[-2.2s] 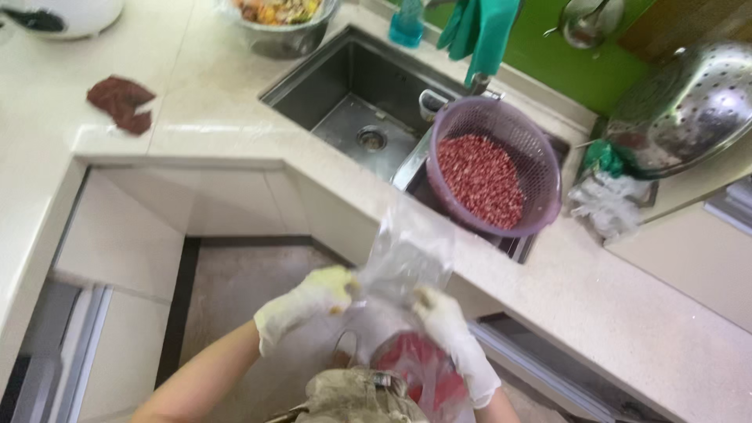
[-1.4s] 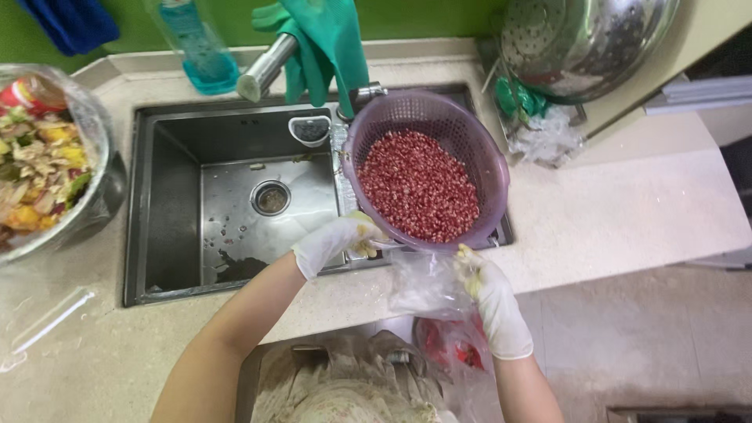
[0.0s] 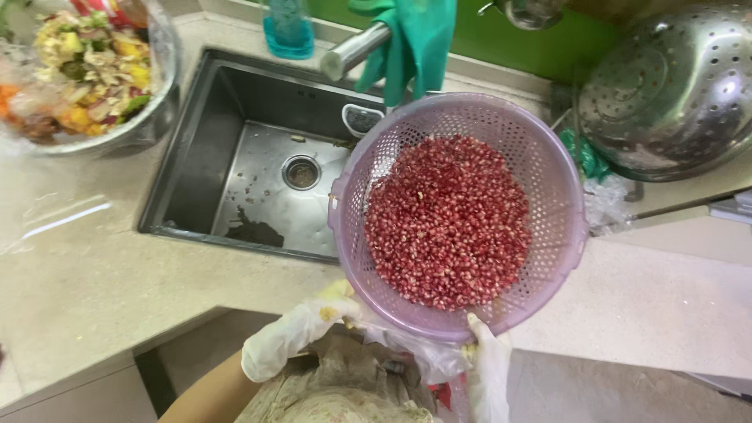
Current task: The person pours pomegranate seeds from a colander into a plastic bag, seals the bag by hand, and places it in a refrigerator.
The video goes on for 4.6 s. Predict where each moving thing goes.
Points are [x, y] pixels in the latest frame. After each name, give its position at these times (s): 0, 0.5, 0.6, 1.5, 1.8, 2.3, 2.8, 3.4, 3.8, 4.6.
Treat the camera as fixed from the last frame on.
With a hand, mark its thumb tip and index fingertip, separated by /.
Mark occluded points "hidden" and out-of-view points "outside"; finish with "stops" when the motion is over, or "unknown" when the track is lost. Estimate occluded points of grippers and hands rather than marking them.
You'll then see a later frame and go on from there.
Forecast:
purple plastic colander: [456, 214] [167, 163] [80, 152] outside outside outside outside outside outside outside
clear plastic bag: [417, 347] [232, 353] [190, 340] [2, 321] outside outside outside outside outside outside
pomegranate seeds: [447, 221] [182, 176] [97, 159] outside outside outside outside outside outside outside
left hand: [355, 315]/[369, 298] [139, 358]/[162, 322] [93, 360]/[104, 345] outside outside outside outside outside outside outside
right hand: [474, 320]/[479, 306] [286, 285]/[297, 271] [235, 270]/[246, 255] [57, 209]/[63, 191] [33, 207]/[37, 188] [29, 200]/[32, 181] [30, 195]/[36, 174] [23, 191]/[26, 162] [16, 197]/[16, 166] [36, 190]/[31, 174]

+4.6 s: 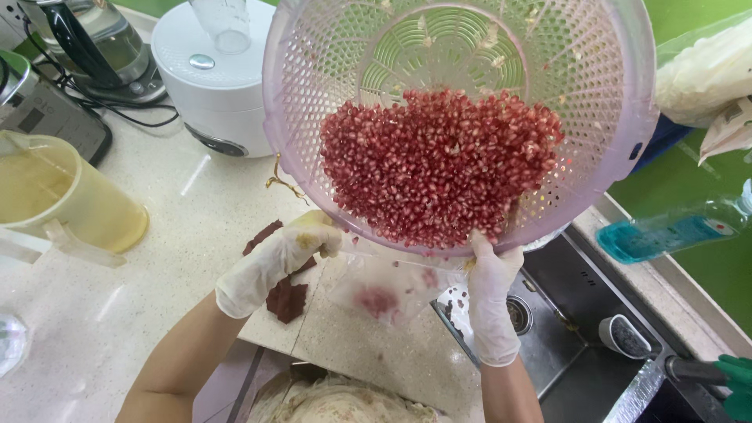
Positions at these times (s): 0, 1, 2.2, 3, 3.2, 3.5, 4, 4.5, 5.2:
purple plastic colander: [458, 106] [440, 113] [335, 172] [332, 176] [332, 176] [332, 176] [332, 176] [337, 178] [368, 90]
clear plastic bag: [390, 288] [383, 291] [361, 285] [351, 284] [350, 285] [350, 285] [354, 280] [359, 286] [349, 260]
pomegranate seeds: [437, 165] [423, 177] [343, 217] [340, 221] [340, 221] [340, 221] [340, 221] [342, 223] [364, 150]
left hand: [334, 243]/[329, 248] [331, 249]/[328, 253] [289, 287]/[296, 275] [280, 264]/[280, 266] [277, 266]/[277, 267] [273, 260]/[273, 267] [268, 255]/[259, 247] [266, 254]/[264, 251] [261, 205]/[248, 193]
right hand: [476, 235]/[486, 225] [464, 234]/[474, 224] [411, 253]/[416, 235] [415, 256]/[414, 256] [408, 263]/[412, 252] [407, 255]/[413, 252] [430, 231]/[424, 233] [419, 225]/[414, 242] [465, 180]/[451, 188]

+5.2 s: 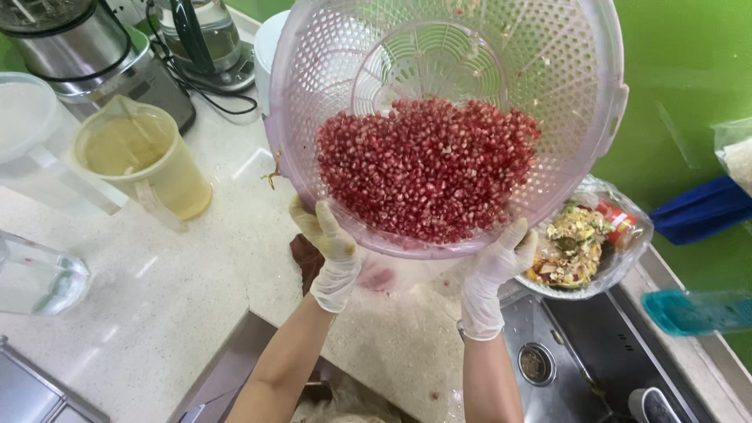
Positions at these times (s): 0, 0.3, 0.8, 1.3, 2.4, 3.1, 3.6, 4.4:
purple plastic colander: [444, 112] [449, 108] [390, 191] [378, 232] stops
clear plastic bag: [394, 273] [404, 270] [387, 295] [381, 310] [418, 366] [400, 389] [405, 357] [389, 347]
pomegranate seeds: [425, 168] [431, 169] [384, 237] [377, 267] [377, 267] [377, 267] [377, 267] [369, 273]
left hand: [324, 202]/[312, 188] [326, 198]/[314, 187] [315, 245]/[308, 239] [301, 288]/[307, 276] [361, 387]/[368, 370] [334, 404]/[345, 404] [340, 344]/[330, 337] [325, 340]/[329, 329]
right hand: [526, 218]/[509, 223] [531, 222]/[519, 221] [466, 252]/[461, 269] [465, 288]/[457, 282] [440, 396]/[444, 379] [394, 386]/[386, 342] [416, 237]/[421, 225] [379, 251]/[377, 239]

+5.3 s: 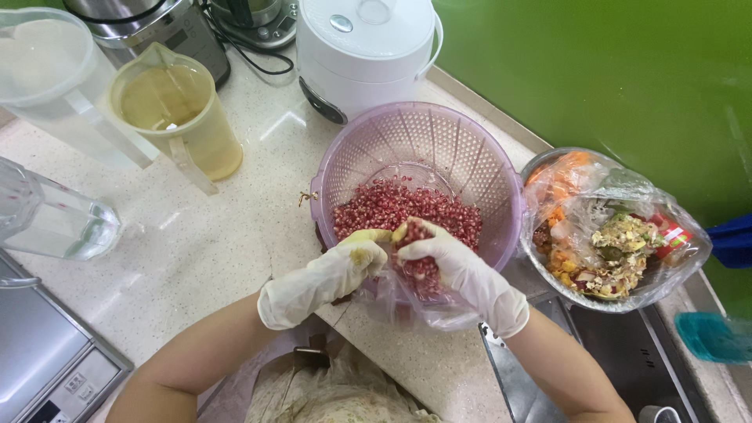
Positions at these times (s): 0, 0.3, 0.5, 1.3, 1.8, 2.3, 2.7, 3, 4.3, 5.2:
clear plastic bag: [417, 305] [405, 323] [423, 311] [428, 322] [423, 322] [425, 330] [405, 346] [402, 345] [407, 328] [404, 328]
pomegranate seeds: [414, 241] [397, 279] [384, 312] [402, 224] [387, 229] [428, 223] [398, 307] [403, 313] [403, 234] [406, 235]
left hand: [379, 267]/[397, 237] [379, 291]/[389, 238] [370, 319]/[386, 257] [365, 326]/[388, 269] [367, 321]/[391, 266] [368, 300]/[393, 249] [370, 305]/[393, 261] [365, 312]/[390, 264] [341, 314]/[366, 284] [335, 276]/[342, 268]
right hand: [403, 252]/[398, 228] [372, 298]/[373, 273] [358, 324]/[362, 296] [450, 257]/[428, 258] [389, 243]/[384, 211] [422, 238]/[418, 222] [398, 323]/[392, 297] [401, 333]/[388, 308] [468, 293]/[455, 296] [451, 279]/[444, 284]

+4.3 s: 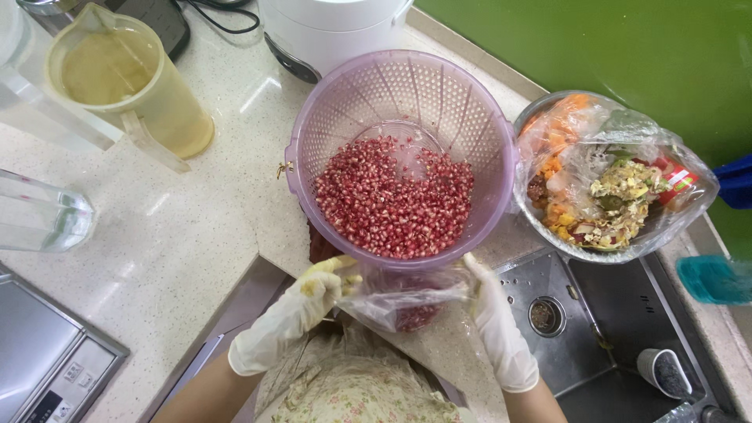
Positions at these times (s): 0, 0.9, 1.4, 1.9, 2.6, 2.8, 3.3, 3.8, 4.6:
purple plastic colander: [399, 159] [405, 163] [466, 139] [553, 125] [560, 139] [574, 138] [579, 135] [590, 115] [591, 118]
pomegranate seeds: [394, 202] [396, 203] [437, 185] [495, 177] [495, 185] [500, 184] [504, 181] [503, 183] [500, 194]
left hand: [334, 293]/[359, 258] [324, 254]/[331, 245] [342, 263]/[352, 230] [367, 229]/[386, 208] [361, 251]/[357, 237] [356, 256]/[370, 252] [368, 237]/[389, 223] [374, 229]/[370, 231] [366, 238]/[386, 228]
right hand: [467, 258]/[454, 261] [448, 245]/[441, 251] [467, 263]/[469, 254] [503, 262]/[510, 255] [498, 268]/[498, 266] [501, 270]/[502, 268] [506, 274]/[510, 262] [506, 271]/[515, 261] [507, 270]/[521, 252]

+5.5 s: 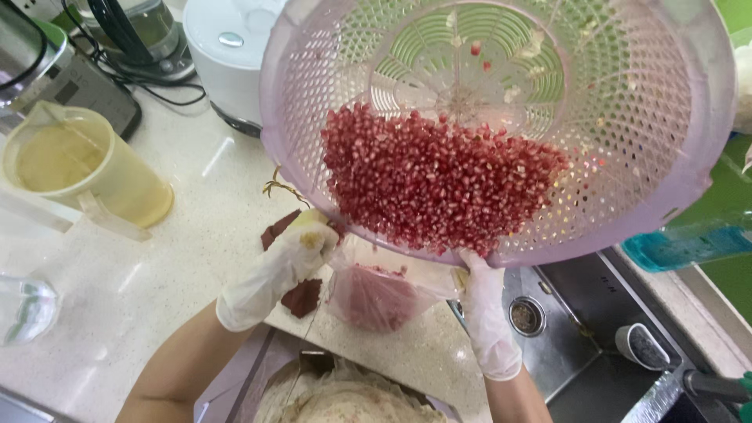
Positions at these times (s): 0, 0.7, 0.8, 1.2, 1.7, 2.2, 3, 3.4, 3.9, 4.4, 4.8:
purple plastic colander: [493, 106] [492, 111] [485, 141] [486, 134] [483, 120] [487, 101] [460, 120] [479, 112] [452, 107] [482, 125] [478, 121]
pomegranate seeds: [437, 180] [438, 181] [436, 199] [436, 199] [435, 191] [435, 183] [425, 193] [432, 188] [423, 183] [434, 197] [432, 198]
left hand: [332, 254]/[354, 234] [335, 253]/[326, 252] [333, 256]/[342, 255] [330, 246]/[340, 229] [336, 237]/[335, 231] [331, 234]/[334, 237] [329, 231]/[329, 239] [330, 243]/[330, 252] [345, 246]/[333, 253] [346, 233]/[337, 249] [340, 223]/[334, 230]
right hand: [466, 258]/[476, 244] [464, 259]/[475, 241] [461, 255]/[473, 236] [459, 246]/[468, 229] [462, 248]/[473, 230] [461, 245]/[472, 228] [454, 244]/[465, 228] [459, 248]/[467, 234] [454, 242]/[471, 227] [461, 244]/[476, 229] [461, 241]/[474, 224]

